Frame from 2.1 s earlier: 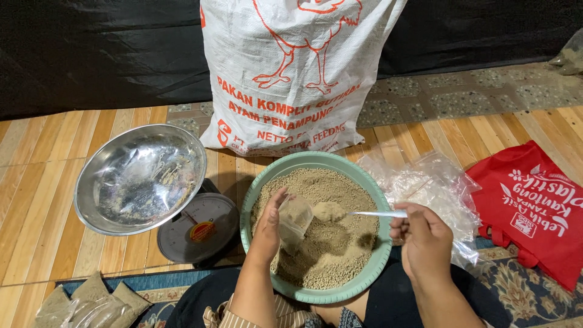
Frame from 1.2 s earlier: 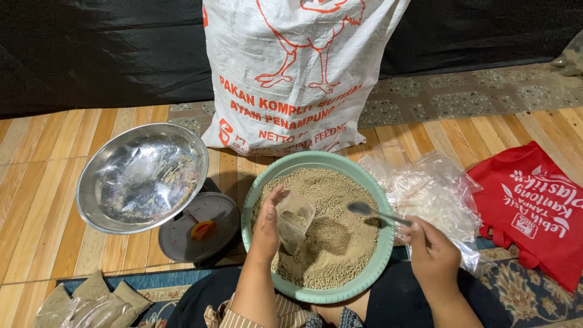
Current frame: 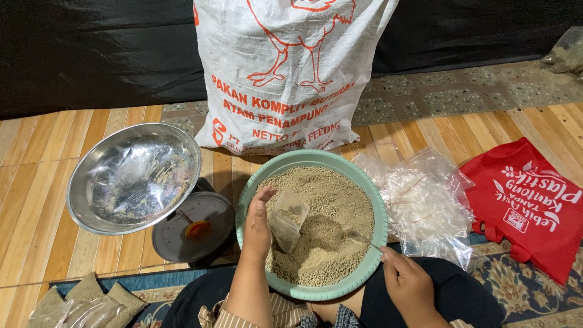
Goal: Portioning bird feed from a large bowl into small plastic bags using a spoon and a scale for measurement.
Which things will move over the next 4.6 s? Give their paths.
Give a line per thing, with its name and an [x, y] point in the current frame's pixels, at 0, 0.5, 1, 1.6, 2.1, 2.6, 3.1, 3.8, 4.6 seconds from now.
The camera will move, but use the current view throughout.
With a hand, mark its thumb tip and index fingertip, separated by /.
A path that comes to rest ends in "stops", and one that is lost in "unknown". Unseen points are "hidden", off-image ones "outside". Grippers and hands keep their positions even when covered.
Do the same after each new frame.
metal spoon: [368, 242] [359, 253] [349, 252] [350, 252] [369, 232] [332, 197] [327, 208] [377, 249] [368, 254]
small clear plastic bag: [287, 221] [288, 220] [287, 221] [287, 221] [286, 218] [285, 228] [285, 220] [295, 208] [166, 180]
left hand: [258, 203]/[270, 188] [262, 203]/[272, 188] [261, 203]/[271, 189] [261, 202]/[270, 187] [301, 236]/[295, 227] [297, 236]/[292, 230] [301, 242]/[293, 229] [285, 208]/[288, 205] [157, 167]/[159, 161]
right hand: [387, 261]/[385, 249] [379, 266]/[375, 255] [379, 257]/[368, 251] [387, 254]/[376, 246] [413, 233]/[401, 225] [367, 190]/[354, 186] [354, 227]/[350, 217] [397, 251]/[389, 241] [383, 253]/[376, 244]

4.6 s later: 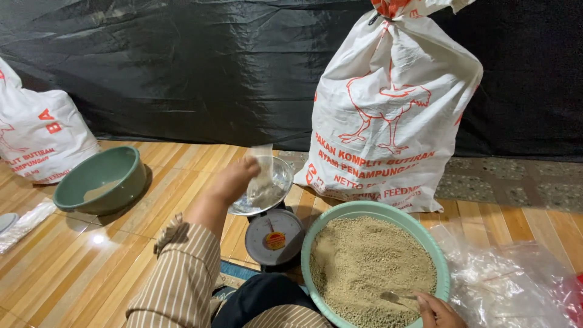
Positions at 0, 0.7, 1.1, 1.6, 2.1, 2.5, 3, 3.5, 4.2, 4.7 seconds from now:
metal spoon: [405, 302] [398, 291] [399, 291] [405, 295] [455, 300] [445, 296] [403, 289] [402, 288] [448, 288] [386, 294]
small clear plastic bag: [261, 178] [261, 200] [263, 201] [256, 172] [351, 256] [373, 284] [377, 277] [383, 280] [372, 275] [357, 255]
left hand: [259, 168]/[260, 167] [252, 212]/[244, 203] [267, 218]/[248, 209] [245, 154]/[248, 155] [335, 236]/[333, 236] [360, 261]/[360, 261] [366, 269]/[367, 267] [371, 273]/[374, 270] [360, 258]/[363, 258] [347, 239]/[350, 236]
right hand: [421, 306]/[417, 296] [412, 307]/[408, 294] [415, 309]/[410, 297] [418, 311]/[416, 301] outside outside/[478, 323] [413, 301]/[411, 293] [411, 296]/[404, 288] [475, 311]/[468, 300] [381, 267]/[378, 260]

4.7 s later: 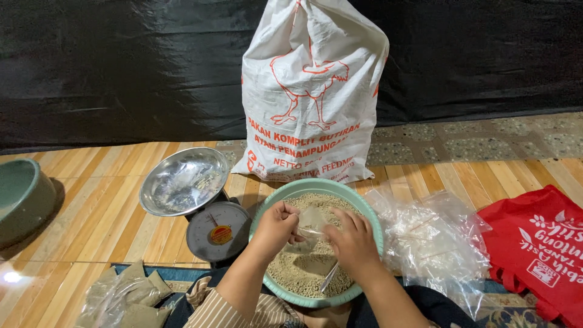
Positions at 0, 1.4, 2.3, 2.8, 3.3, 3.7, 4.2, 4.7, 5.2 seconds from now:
small clear plastic bag: [307, 231] [192, 189] [192, 189] [188, 183] [225, 213] [292, 284] [254, 285] [241, 307] [233, 300]
left hand: [295, 218]/[298, 215] [171, 215]/[165, 209] [195, 224]/[200, 212] [175, 178]/[177, 179] [198, 186]/[201, 190] [272, 265]/[274, 260] outside/[259, 307] outside/[240, 308] [229, 327]/[227, 297]
right hand: [331, 237]/[327, 231] [355, 263]/[352, 253] [374, 261]/[377, 235] [374, 259]/[374, 240] [321, 276]/[329, 240] outside/[303, 288] outside/[269, 287] outside/[235, 311] [246, 317]/[236, 297]

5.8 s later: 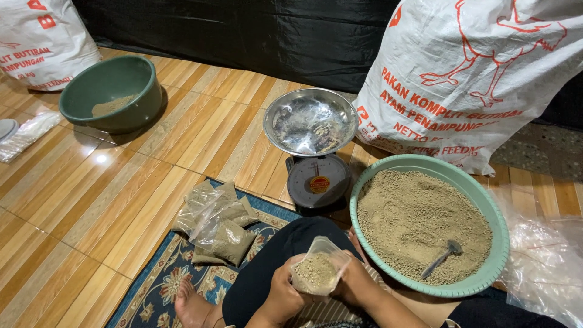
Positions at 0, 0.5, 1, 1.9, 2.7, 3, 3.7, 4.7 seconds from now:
small clear plastic bag: [318, 268] [313, 270] [318, 267] [317, 277] [321, 281] [320, 283] [324, 282] [330, 281]
left hand: [326, 299]/[314, 259] [320, 292]/[309, 256] [323, 286]/[312, 262] [286, 273]/[286, 270] [300, 282]/[298, 278] [298, 280]/[299, 279] [313, 284]/[308, 281] [324, 295]/[323, 283]
right hand: [328, 261]/[321, 264] [317, 289]/[316, 256] [318, 288]/[320, 264] [349, 267]/[348, 266] [350, 278]/[348, 275] [348, 278]/[349, 278] [341, 280]/[342, 278] [335, 285]/[335, 283]

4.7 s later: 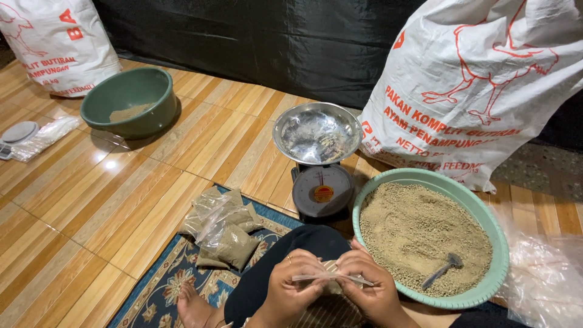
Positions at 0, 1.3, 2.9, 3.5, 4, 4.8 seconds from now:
small clear plastic bag: [332, 278] [286, 276] hidden hidden hidden hidden
left hand: [326, 290]/[325, 279] [263, 266]/[271, 262] [400, 276]/[391, 248] [349, 211]/[337, 189] [334, 209]/[324, 193] [335, 214]/[325, 194]
right hand: [336, 282]/[337, 281] [365, 278]/[366, 276] [450, 268]/[413, 253] [550, 284]/[550, 281] [515, 264]/[544, 263] [545, 295]/[552, 294]

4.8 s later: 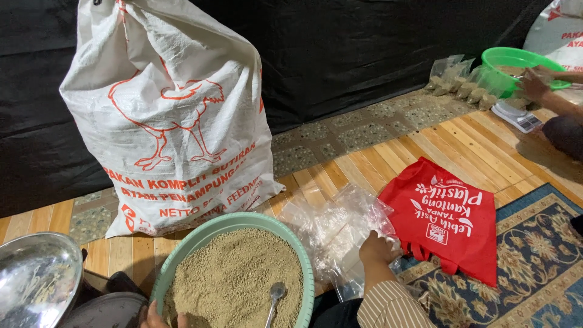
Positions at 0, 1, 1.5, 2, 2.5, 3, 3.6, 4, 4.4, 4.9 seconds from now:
metal spoon: [274, 304] [274, 304] [274, 304] [274, 304] [274, 304] [281, 304] [286, 277] [257, 263] [201, 260] [221, 310]
small clear plastic bag: [369, 248] outside outside outside outside [183, 310] [165, 290] [141, 296] [138, 298] [142, 294]
left hand: [182, 315]/[154, 304] outside outside outside outside [162, 324]/[164, 308] [146, 313]/[148, 299] [118, 323]/[120, 306] [116, 321]/[119, 305] [122, 317]/[123, 301]
right hand: [370, 245]/[374, 238] outside outside outside/[284, 326] outside outside [279, 299]/[275, 291] [261, 274]/[255, 266] [202, 263]/[191, 262] [237, 308]/[218, 323]

